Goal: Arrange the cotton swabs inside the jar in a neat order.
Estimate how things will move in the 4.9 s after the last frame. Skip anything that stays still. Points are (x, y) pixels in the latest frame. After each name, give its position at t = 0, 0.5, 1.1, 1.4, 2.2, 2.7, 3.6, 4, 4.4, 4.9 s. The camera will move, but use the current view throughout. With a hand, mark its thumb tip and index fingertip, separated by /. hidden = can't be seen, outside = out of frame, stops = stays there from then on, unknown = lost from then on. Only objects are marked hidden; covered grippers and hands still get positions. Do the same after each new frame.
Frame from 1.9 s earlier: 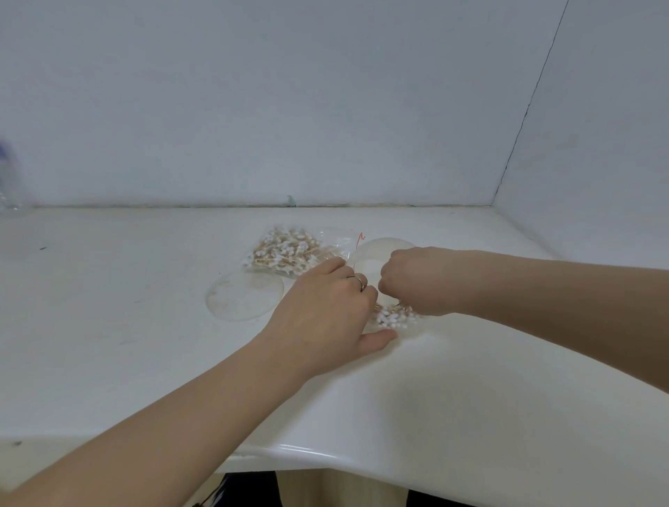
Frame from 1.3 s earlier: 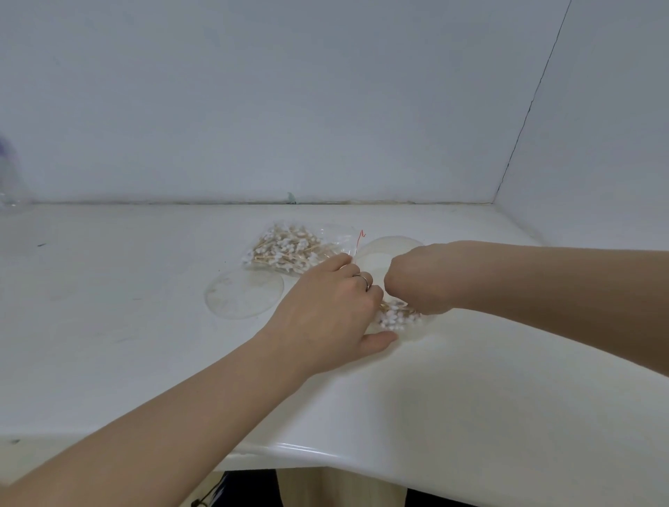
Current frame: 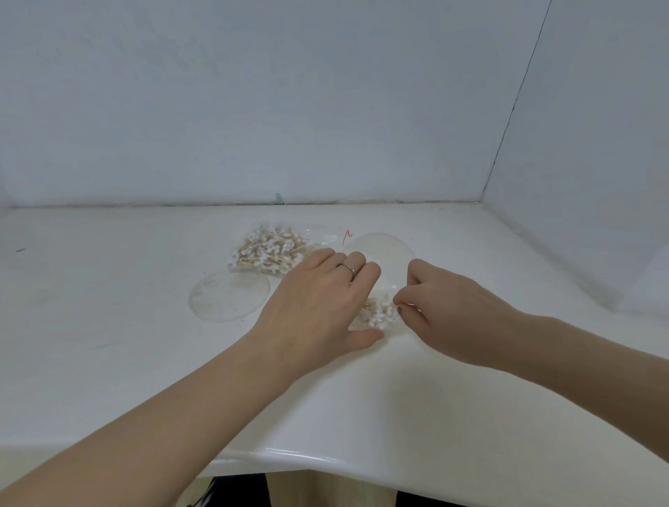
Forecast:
bunch of wooden cotton swabs: (378, 309) (379, 311) (380, 312) (378, 313) (364, 311) (363, 311) (358, 312) stops
left hand: (375, 325)/(354, 281) (376, 325)/(353, 280) (376, 325)/(355, 280) (375, 335)/(364, 254) (362, 340)/(346, 244) (372, 345)/(355, 236) (366, 344)/(349, 237) stops
right hand: (401, 295)/(402, 309) (426, 303)/(426, 287) (409, 302)/(422, 300) (404, 303)/(416, 260) (404, 316)/(402, 301) (414, 306)/(409, 305) (399, 306)/(387, 294) (397, 309)/(384, 297) (404, 308)/(388, 306) (386, 280)/(371, 275)

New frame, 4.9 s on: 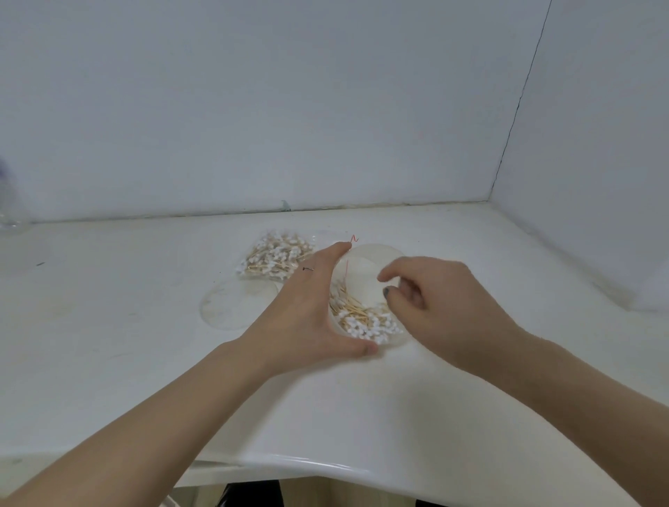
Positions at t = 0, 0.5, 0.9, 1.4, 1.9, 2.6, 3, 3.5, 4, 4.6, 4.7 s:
bunch of wooden cotton swabs: (365, 320) (364, 322) (364, 324) (362, 319) (348, 310) (357, 313) (355, 314) (356, 316) (356, 317) (363, 318) (364, 319)
left hand: (377, 350)/(354, 241) (375, 350)/(353, 244) (375, 348)/(352, 241) (374, 345)/(350, 242) (374, 341)/(350, 250) (373, 336)/(349, 247) (372, 339)/(348, 245) (374, 341)/(349, 245) (376, 343)/(349, 245) stops
right hand: (391, 284)/(376, 280) (339, 293)/(336, 297) (333, 306)/(338, 309) (336, 294)/(328, 285) (340, 273)/(328, 277) (360, 313)/(342, 307) (375, 296)/(360, 298) (380, 308)/(363, 312) (385, 307)/(352, 309) (392, 319)/(345, 314) (385, 305)/(343, 298)

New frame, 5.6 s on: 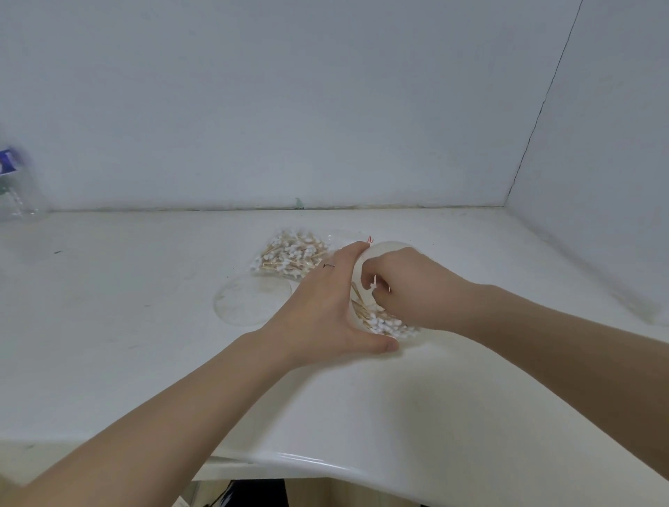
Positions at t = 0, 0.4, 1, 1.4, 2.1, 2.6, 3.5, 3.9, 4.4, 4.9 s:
translucent round plastic jar: (392, 291) (390, 291) (401, 294) (406, 294) (403, 295) (398, 295) (399, 292) (397, 291) stops
bunch of wooden cotton swabs: (383, 321) (383, 319) (394, 321) (399, 322) (397, 322) (384, 324) (386, 322) (380, 319) (382, 318) (376, 321)
left hand: (397, 345)/(371, 243) (395, 347)/(369, 242) (403, 350)/(378, 243) (408, 348)/(385, 240) (406, 350)/(382, 242) (400, 350)/(373, 244) (400, 348)/(378, 244) (398, 345)/(377, 244) (399, 343)/(372, 239) (399, 345)/(376, 245)
right hand: (382, 283)/(367, 284) (414, 300)/(406, 306) (424, 290)/(402, 289) (418, 295)/(406, 298) (433, 301)/(427, 308) (373, 279)/(351, 270) (362, 291)/(364, 291) (367, 286)/(363, 287) (380, 271)/(362, 267) (383, 301)/(355, 307)

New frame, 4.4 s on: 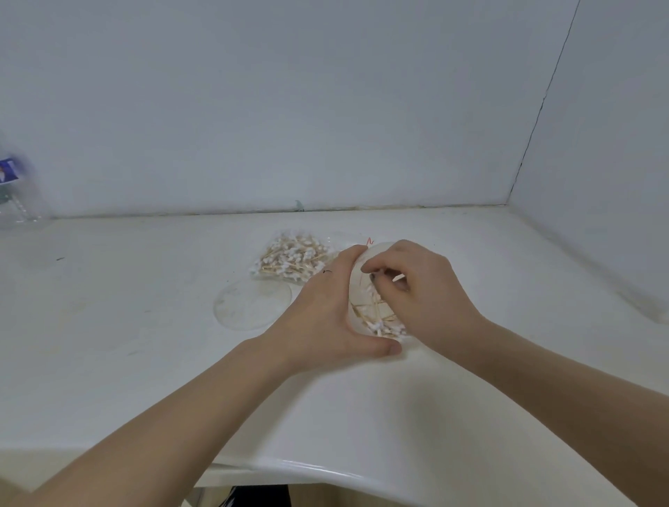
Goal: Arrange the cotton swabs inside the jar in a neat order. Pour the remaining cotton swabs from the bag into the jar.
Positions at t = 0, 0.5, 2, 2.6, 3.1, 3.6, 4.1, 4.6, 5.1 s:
translucent round plastic jar: (393, 292) (394, 291) (394, 292) (398, 291) (397, 290) (394, 289) (406, 291) (430, 294) (433, 296)
bunch of wooden cotton swabs: (382, 321) (375, 324) (394, 320) (384, 322) (389, 321) (392, 319) (423, 307) (456, 294) (449, 300)
left hand: (399, 346)/(371, 241) (399, 348)/(375, 247) (401, 346)/(372, 245) (404, 346)/(372, 243) (404, 347)/(372, 244) (408, 345)/(370, 241) (426, 338)/(375, 254) (456, 333)/(402, 268) (325, 239)/(294, 215)
right hand: (379, 273)/(361, 269) (382, 304)/(354, 310) (398, 271)/(370, 278) (385, 300)/(352, 291) (387, 280)/(389, 279) (411, 288)/(392, 292) (446, 264)/(432, 261) (467, 239)/(441, 252) (423, 201)/(418, 193)

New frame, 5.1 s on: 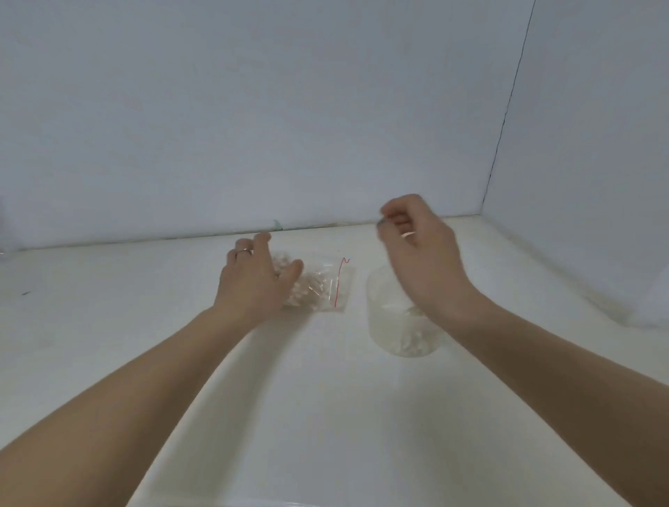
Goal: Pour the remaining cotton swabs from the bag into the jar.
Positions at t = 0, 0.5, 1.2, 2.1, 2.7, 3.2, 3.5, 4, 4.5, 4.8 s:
clear zip bag of cotton swabs: (297, 282) (289, 283) (333, 205) (400, 215) (404, 201) (403, 188) (400, 198) (409, 195) (409, 215) (406, 213)
left hand: (297, 260)/(267, 237) (268, 268)/(242, 288) (307, 182)/(302, 190) (401, 186)/(377, 167) (424, 160)/(377, 174) (423, 172)/(406, 167) (414, 190)/(408, 181) (426, 185)/(420, 176) (426, 195)/(423, 198) (423, 197)/(420, 191)
right hand: (387, 221)/(382, 214) (319, 265)/(321, 270) (436, 171)/(428, 195) (426, 191)/(399, 200) (430, 161)/(405, 169) (441, 147)/(414, 161) (447, 151)/(413, 170) (449, 134)/(425, 154) (442, 159)/(421, 175) (444, 165)/(429, 191)

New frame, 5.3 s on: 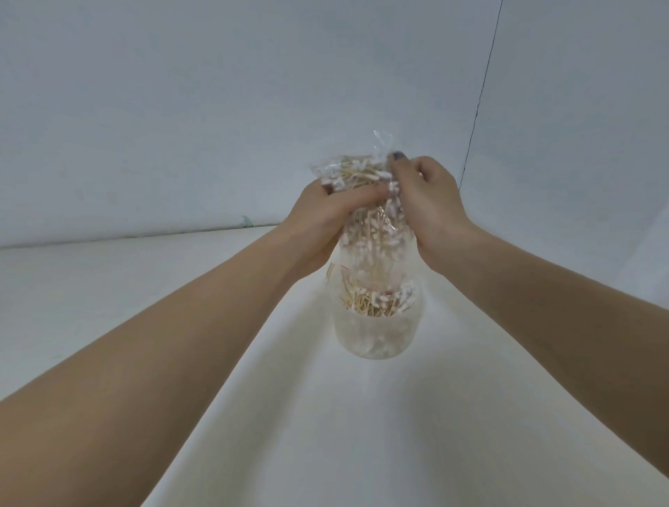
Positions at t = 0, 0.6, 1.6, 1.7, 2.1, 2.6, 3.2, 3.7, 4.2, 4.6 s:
clear zip bag of cotton swabs: (371, 211) (370, 207) (365, 198) (362, 193) (356, 181) (332, 226) (277, 228) (239, 273) (231, 297) (227, 302)
left hand: (384, 196)/(389, 195) (382, 178)/(375, 181) (374, 173)/(368, 172) (370, 165)/(362, 171) (364, 143)/(352, 158) (326, 193)/(343, 201) (281, 216)/(284, 213) (236, 255)/(239, 257) (228, 264)/(210, 280) (194, 266)/(161, 291)
right hand: (396, 155)/(390, 179) (398, 141)/(393, 177) (397, 121)/(392, 155) (403, 127)/(383, 155) (412, 157)/(384, 188) (386, 187)/(373, 217) (363, 213)/(360, 242) (353, 210)/(366, 245) (396, 219)/(377, 234) (416, 228)/(387, 248)

